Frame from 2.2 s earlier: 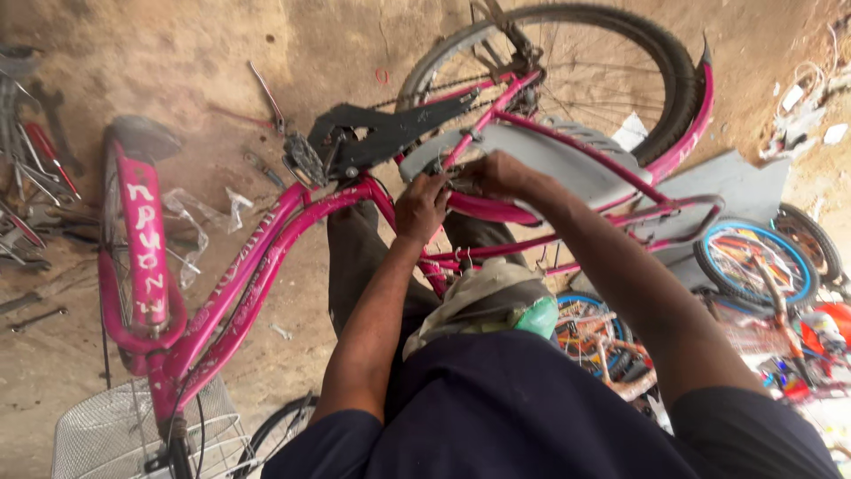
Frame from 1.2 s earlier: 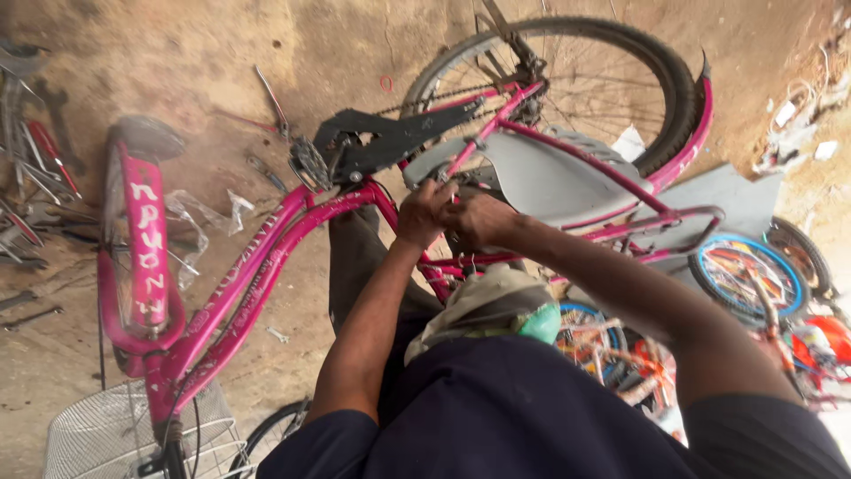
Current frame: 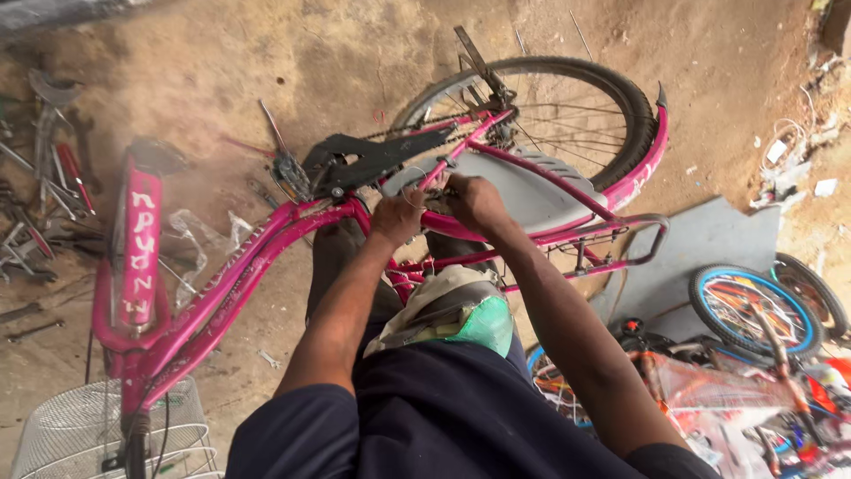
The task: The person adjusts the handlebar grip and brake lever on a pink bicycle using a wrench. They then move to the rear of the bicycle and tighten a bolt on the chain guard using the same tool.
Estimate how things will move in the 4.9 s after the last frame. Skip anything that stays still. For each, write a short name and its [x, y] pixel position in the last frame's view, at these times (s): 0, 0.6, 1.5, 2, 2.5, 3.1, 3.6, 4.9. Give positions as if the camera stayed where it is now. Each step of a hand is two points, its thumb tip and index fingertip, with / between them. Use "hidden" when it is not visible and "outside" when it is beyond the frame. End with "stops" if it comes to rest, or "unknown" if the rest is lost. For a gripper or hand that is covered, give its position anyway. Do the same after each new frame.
pink bicycle with green saddle: [355, 209] [352, 207] [355, 206] [360, 309] [382, 317] [317, 321] [262, 394] [190, 366]
small silver wrench: [437, 194] [453, 202] [462, 180] [463, 205] [465, 242] [419, 142] [338, 301] [179, 421]
left hand: [419, 203]/[418, 194] [415, 208]/[423, 198] [412, 202]/[396, 184] [482, 276]/[468, 253] [464, 222]/[451, 229] [433, 293]/[420, 281] [279, 415]/[256, 413] [208, 389]/[200, 389]
right hand: [446, 198]/[451, 188] [469, 211]/[476, 207] [473, 185]/[481, 185] [498, 137]/[501, 148] [502, 253]/[512, 253] [441, 155]/[443, 145] [339, 316]/[328, 308] [195, 425]/[186, 422]

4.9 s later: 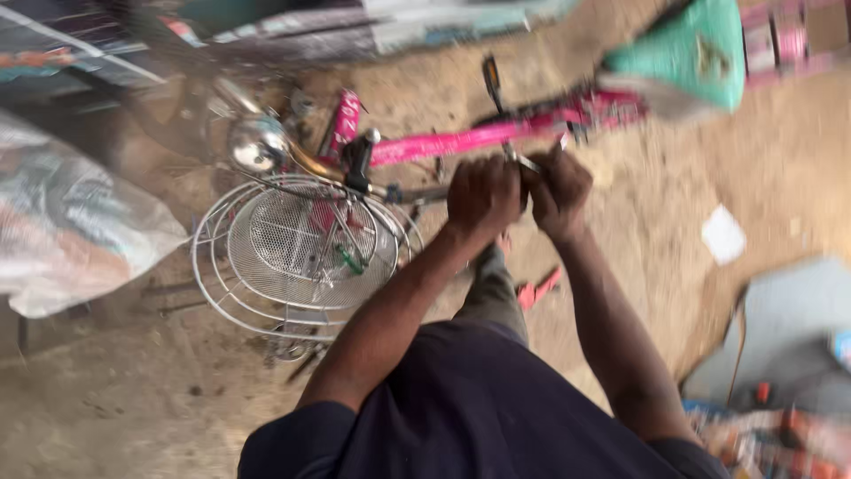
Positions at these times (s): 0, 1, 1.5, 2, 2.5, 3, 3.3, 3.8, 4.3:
pink bicycle with green saddle: [552, 124] [654, 44] [587, 4] [607, 29] [638, 36] [642, 18] [666, 25] [692, 47] [698, 38]
small silver wrench: [525, 162] [534, 150] [543, 99] [564, 107] [570, 93] [576, 90] [592, 111] [601, 100] [693, 138]
left hand: [517, 181]/[509, 183] [531, 171]/[515, 159] [519, 138]/[503, 130] [520, 161]/[539, 129] [550, 140]/[566, 100] [552, 139]/[568, 97] [563, 133]/[582, 93] [597, 119]/[585, 115] [580, 133]/[561, 132]
right hand: [529, 172]/[529, 164] [534, 169]/[533, 157] [540, 116]/[544, 114] [562, 121]/[570, 116] [573, 108]/[577, 101] [575, 105]/[577, 104] [589, 124]/[584, 126] [588, 111]/[582, 109] [675, 132]/[677, 130]

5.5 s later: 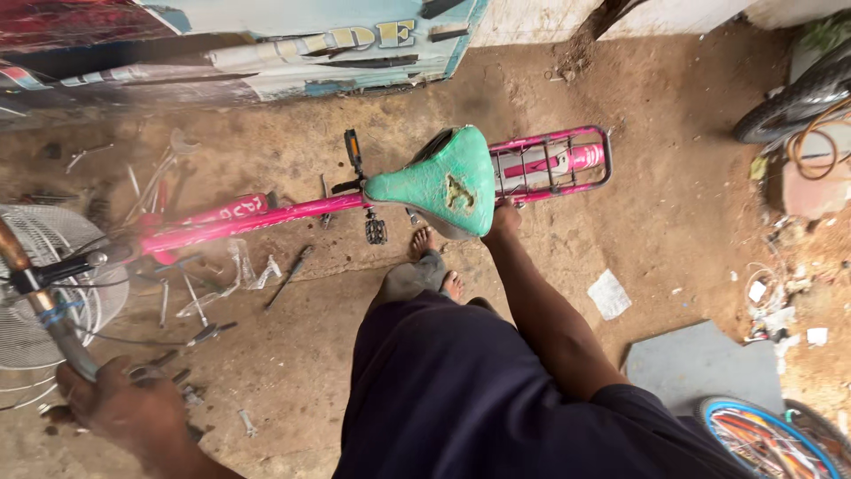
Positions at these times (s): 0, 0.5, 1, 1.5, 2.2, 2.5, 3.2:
pink bicycle with green saddle: [366, 198] [358, 206] [348, 192] [338, 198] [346, 214] [354, 223] [315, 210]
left hand: [155, 384]/[141, 375] [118, 390]/[117, 380] [101, 444]/[100, 417] [108, 453]/[109, 428] [113, 449]/[109, 422] [110, 407]/[106, 393] [114, 342]/[74, 322]
right hand: [507, 195]/[494, 193] [516, 192]/[502, 193] [516, 192]/[503, 194] [515, 188]/[502, 191] [517, 187]/[502, 190] [531, 194]/[515, 196] [290, 314]/[279, 318]

